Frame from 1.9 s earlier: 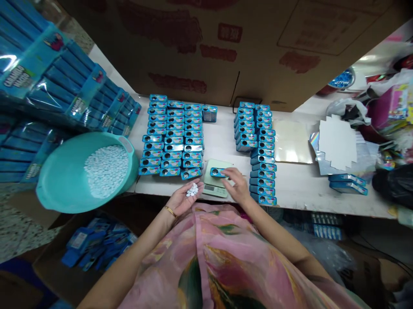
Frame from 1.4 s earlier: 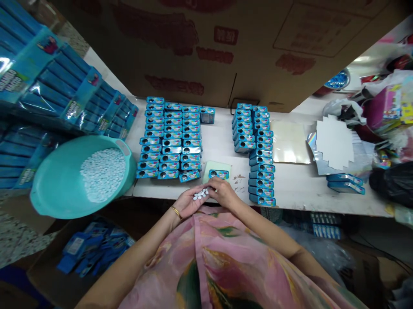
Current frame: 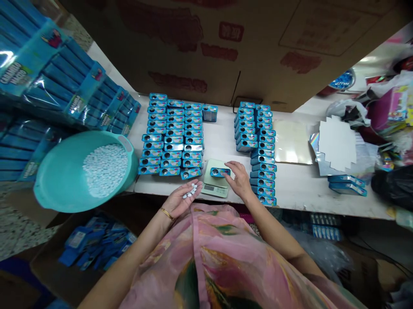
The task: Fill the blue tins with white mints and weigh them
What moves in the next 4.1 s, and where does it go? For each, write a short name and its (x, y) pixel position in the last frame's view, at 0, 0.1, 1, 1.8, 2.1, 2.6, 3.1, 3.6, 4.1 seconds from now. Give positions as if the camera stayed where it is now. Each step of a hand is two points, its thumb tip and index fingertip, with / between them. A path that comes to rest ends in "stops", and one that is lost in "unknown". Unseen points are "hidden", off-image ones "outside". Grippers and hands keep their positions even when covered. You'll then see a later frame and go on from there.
blue mint tin: (220, 173) (220, 173) (220, 173) (220, 173) (220, 173) (220, 173) (220, 173) (217, 171) (209, 116)
handful of white mints: (190, 191) (192, 191) (191, 188) (183, 195) (193, 198) (194, 191) (171, 197) (169, 195) (155, 205)
left hand: (194, 188)/(197, 181) (197, 188)/(200, 181) (195, 184)/(198, 175) (185, 192)/(189, 183) (199, 193)/(203, 183) (199, 189)/(203, 180) (173, 191)/(176, 184) (169, 191)/(171, 184) (155, 199)/(157, 189)
right hand: (224, 175)/(223, 166) (220, 176)/(217, 168) (225, 171)/(219, 170) (219, 181)/(216, 174) (199, 193)/(197, 192) (219, 172)/(215, 172) (241, 167)/(239, 164) (223, 174)/(219, 165) (220, 123)/(215, 116)

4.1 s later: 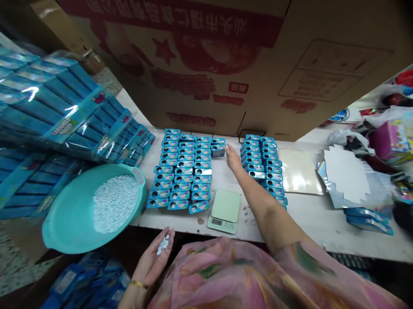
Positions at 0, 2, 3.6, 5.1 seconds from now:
handful of white mints: (163, 245) (194, 240) (191, 248) hidden
left hand: (163, 238)/(165, 226) (197, 230)/(204, 223) (200, 236)/(204, 231) (189, 228)/(204, 226)
right hand: (228, 155)/(223, 148) (205, 235)/(200, 232) (196, 247)/(193, 246) (194, 244)/(192, 242)

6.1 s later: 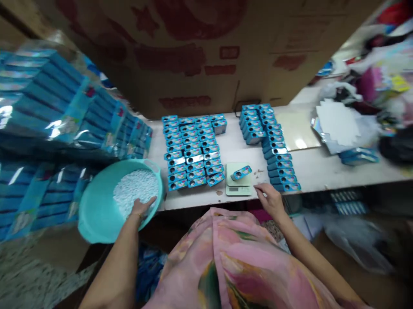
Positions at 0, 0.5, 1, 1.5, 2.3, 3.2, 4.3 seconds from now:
blue mint tin: (241, 173) (241, 173) (241, 173) (242, 173) (221, 130) stops
blue mint tin: (256, 136) (256, 136) (256, 136) (256, 136) (256, 136) (240, 173) (243, 173)
handful of white mints: hidden (148, 195) (177, 203) (208, 211) (182, 214) (201, 205) (210, 206)
right hand: (259, 191)/(254, 189) (262, 213)/(258, 209) (228, 212)/(223, 211) (251, 177)/(244, 167) (240, 133)/(235, 127) (241, 178)/(239, 179) (256, 173)/(250, 172)

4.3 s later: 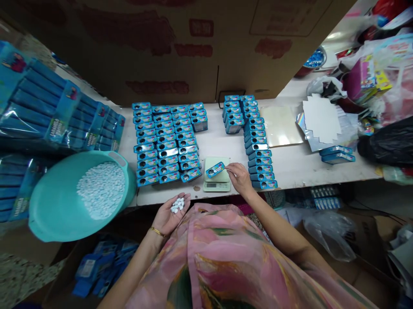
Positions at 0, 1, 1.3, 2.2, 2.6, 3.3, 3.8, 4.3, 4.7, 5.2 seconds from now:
blue mint tin: (215, 170) (215, 170) (216, 170) (218, 168) (220, 170) (224, 167) (218, 168) stops
handful of white mints: (177, 205) (196, 190) (190, 189) (205, 173) (205, 173) (204, 173) (185, 192) (180, 209) (181, 206) (194, 191)
left hand: (178, 198)/(182, 194) (196, 182)/(199, 181) (189, 182)/(194, 179) (209, 165)/(215, 164) (212, 165)/(218, 165) (203, 165)/(205, 164) (184, 185)/(187, 182) (184, 199)/(186, 196) (186, 197)/(188, 193) (193, 183)/(197, 180)
right hand: (228, 171)/(223, 169) (218, 174)/(215, 166) (222, 171)/(219, 164) (217, 180)/(208, 175) (218, 183)/(209, 178) (232, 171)/(231, 162) (223, 176)/(221, 167) (186, 205)/(185, 206) (188, 205)/(187, 206) (208, 177)/(203, 177)

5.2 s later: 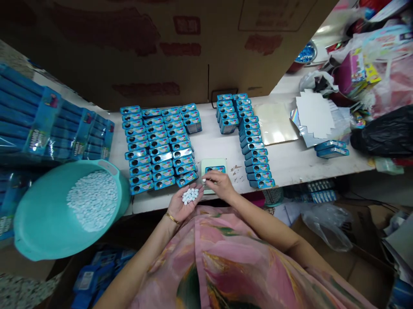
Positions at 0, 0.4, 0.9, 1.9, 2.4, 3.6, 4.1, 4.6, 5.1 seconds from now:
blue mint tin: (215, 170) (215, 170) (215, 171) (194, 130) stops
blue mint tin: (229, 125) (229, 125) (229, 125) (229, 123) (214, 158) (216, 169) (216, 169) (204, 171) (203, 166)
handful of white mints: (190, 196) (183, 198) (166, 201) (146, 210) (165, 202) (180, 212) (186, 205) (188, 183) (192, 176)
left hand: (189, 188)/(193, 184) (181, 190)/(185, 186) (163, 194)/(167, 187) (144, 203)/(147, 194) (162, 195)/(166, 189) (184, 202)/(187, 198) (186, 196)/(189, 194) (185, 175)/(189, 172) (196, 162)/(201, 161)
right hand: (205, 181)/(199, 181) (221, 169)/(214, 167) (221, 175)/(220, 161) (222, 125)/(220, 122) (220, 159)/(217, 160) (187, 210)/(184, 208) (209, 187)/(207, 179) (212, 173)/(205, 164) (203, 180)/(190, 178)

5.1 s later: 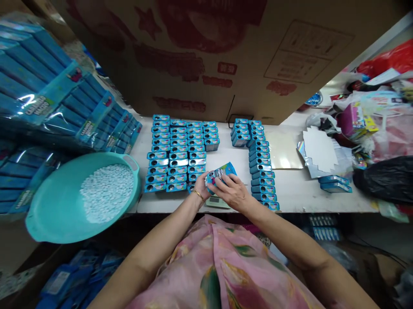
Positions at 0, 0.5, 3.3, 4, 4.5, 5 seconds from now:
blue mint tin: (220, 176) (224, 173) (227, 182) (227, 182) (226, 183) (223, 187)
handful of white mints: (205, 184) (210, 179) (165, 201) (203, 208) (192, 211) (198, 205)
left hand: (210, 172)/(216, 172) (213, 170)/(216, 168) (165, 195)/(167, 191) (204, 200)/(208, 198) (191, 203)/(195, 201) (197, 197)/(202, 196)
right hand: (219, 189)/(207, 185) (225, 181)/(214, 175) (240, 194)/(236, 192) (214, 210)/(208, 206) (228, 189)/(231, 178) (230, 193)/(227, 182)

